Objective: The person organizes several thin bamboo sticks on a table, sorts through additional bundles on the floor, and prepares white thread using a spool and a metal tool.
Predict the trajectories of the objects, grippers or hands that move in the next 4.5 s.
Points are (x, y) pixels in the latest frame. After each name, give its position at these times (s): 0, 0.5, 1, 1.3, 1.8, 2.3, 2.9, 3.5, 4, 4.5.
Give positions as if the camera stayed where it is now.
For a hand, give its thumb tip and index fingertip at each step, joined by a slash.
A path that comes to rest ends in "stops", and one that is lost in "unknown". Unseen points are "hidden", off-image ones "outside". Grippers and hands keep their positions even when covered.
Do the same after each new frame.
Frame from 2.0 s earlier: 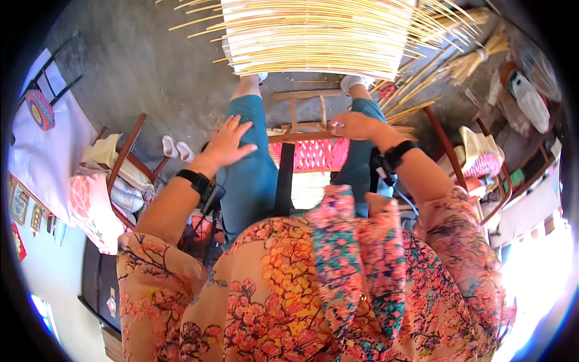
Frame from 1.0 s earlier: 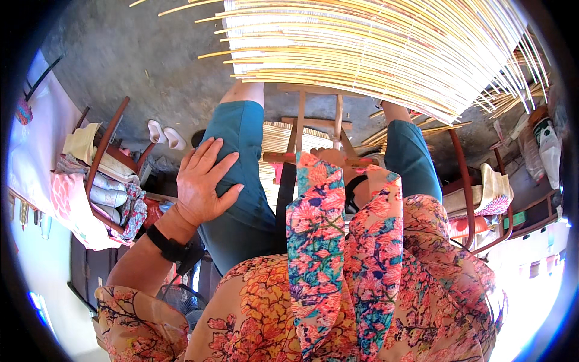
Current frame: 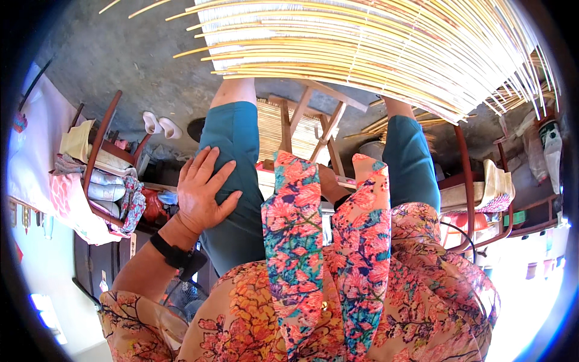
wooden folding stool with pink woven seat: (306, 140) (302, 138) (298, 140) (293, 133) (278, 138) (308, 89) stops
left hand: (234, 192)/(231, 163) (225, 188)/(220, 158) unknown
right hand: (302, 175)/(305, 164) (302, 162)/(304, 156) (310, 153)/(312, 146) (295, 153)/(298, 149) (332, 161)/(327, 144) (413, 208)/(431, 195) (406, 292)/(423, 284) (416, 200)/(429, 173) (371, 183)/(394, 168) (380, 188)/(401, 173)

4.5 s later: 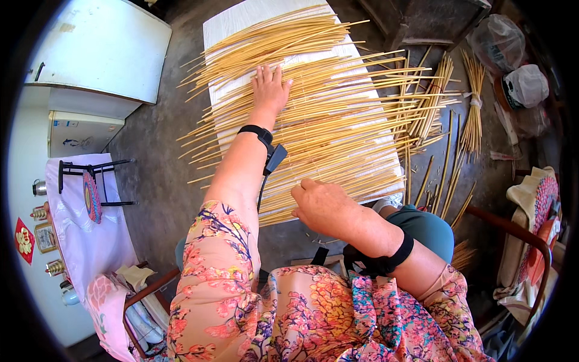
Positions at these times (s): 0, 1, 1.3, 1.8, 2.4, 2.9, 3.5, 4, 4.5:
left hand: (289, 80)/(277, 66) (280, 64)/(279, 62) (283, 62)/(282, 65) (276, 66)/(275, 65) (278, 67)/(278, 64) (282, 66)/(280, 64) stops
right hand: (297, 213)/(302, 199) (300, 206)/(305, 192) (304, 197)/(308, 183) (332, 100)/(337, 92) (291, 63)/(295, 60) (290, 58)/(294, 57) (289, 58)/(292, 56) stops

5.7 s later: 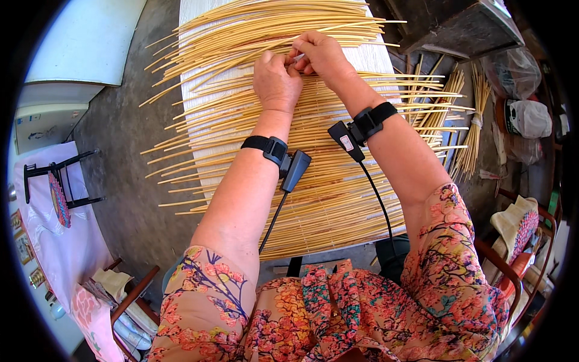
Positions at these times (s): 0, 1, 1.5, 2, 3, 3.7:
left hand: (291, 65)/(291, 65) (293, 65)/(291, 68) (288, 57)/(285, 58) (281, 55)/(279, 55) (279, 50)/(277, 49) (267, 115)/(263, 87)
right hand: (294, 42)/(294, 49) (308, 44)/(311, 47) (473, 105)/(465, 97) (314, 53)/(310, 48) (518, 180)/(510, 176) (435, 290)/(438, 291)

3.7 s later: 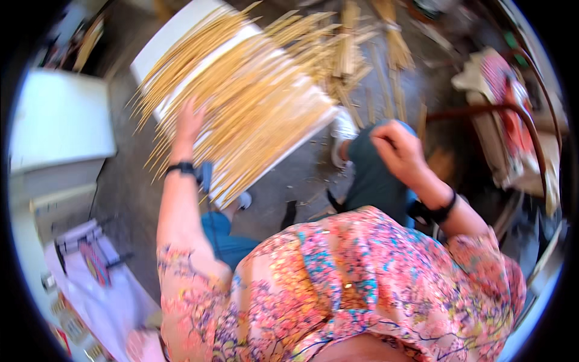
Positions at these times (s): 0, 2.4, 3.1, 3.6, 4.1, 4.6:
white thread spool with black tip: hidden (452, 212) (450, 214) (449, 215) (464, 191) (224, 233)
right hand: (377, 138)/(379, 136) (426, 159)/(426, 160) (442, 186)/(442, 187) (450, 220)/(450, 219) (461, 187)/(463, 188) (266, 197)/(272, 193)

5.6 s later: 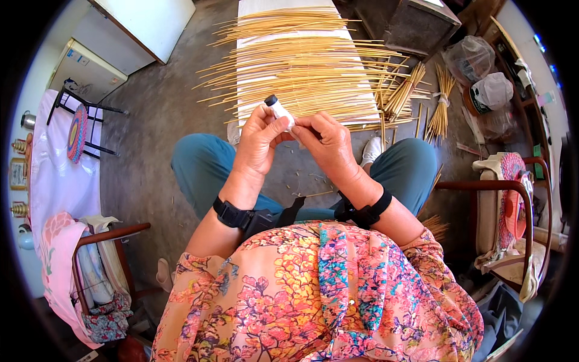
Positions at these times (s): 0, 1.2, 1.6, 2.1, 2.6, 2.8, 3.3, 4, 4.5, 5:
white thread spool with black tip: (280, 112) (262, 99) (279, 99) (280, 101) (294, 82) stops
strand of white thread: (300, 143) (322, 103) (317, 96) (310, 87) (303, 78) (302, 77) (302, 70) (306, 74) (309, 62) (295, 75)
left hand: (285, 117)/(284, 109) (243, 94)/(248, 96) (263, 83)/(268, 86) (272, 82)/(272, 85) (298, 80)/(301, 79) (298, 78)/(299, 79) (293, 72)/(296, 73) (306, 77)/(308, 77) (294, 71)/(296, 71) (290, 67)/(293, 68)
right hand: (299, 132)/(300, 122) (349, 110)/(350, 117) (387, 50)/(388, 52) (330, 50)/(333, 56) (311, 77)/(315, 77) (311, 73)/(314, 74) (310, 70)/(307, 68) (313, 71)/(321, 75) (325, 51)/(323, 58) (302, 68)/(304, 71)

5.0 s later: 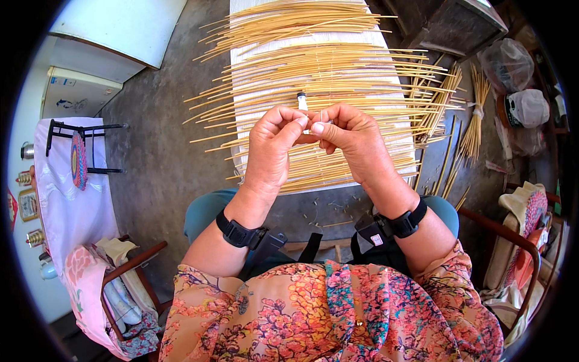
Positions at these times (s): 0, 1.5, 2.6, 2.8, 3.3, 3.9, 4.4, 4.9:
metal sewing needle: hidden (362, 78) (322, 108) (314, 114) (308, 120) stops
strand of white thread: (308, 129) (294, 119) (313, 124) (313, 124) (302, 117) (303, 118) (304, 120) (306, 127)
left hand: (302, 118)/(305, 119) (266, 147)/(284, 156) (311, 130)/(311, 128) (311, 128)/(310, 129) (298, 117)/(300, 118) (300, 119)/(301, 120) stops
right hand: (316, 121)/(319, 122) (366, 81)/(362, 86) (320, 125)/(326, 124) (321, 122)/(325, 126) (313, 128)/(313, 128) (315, 131)/(315, 128) stops

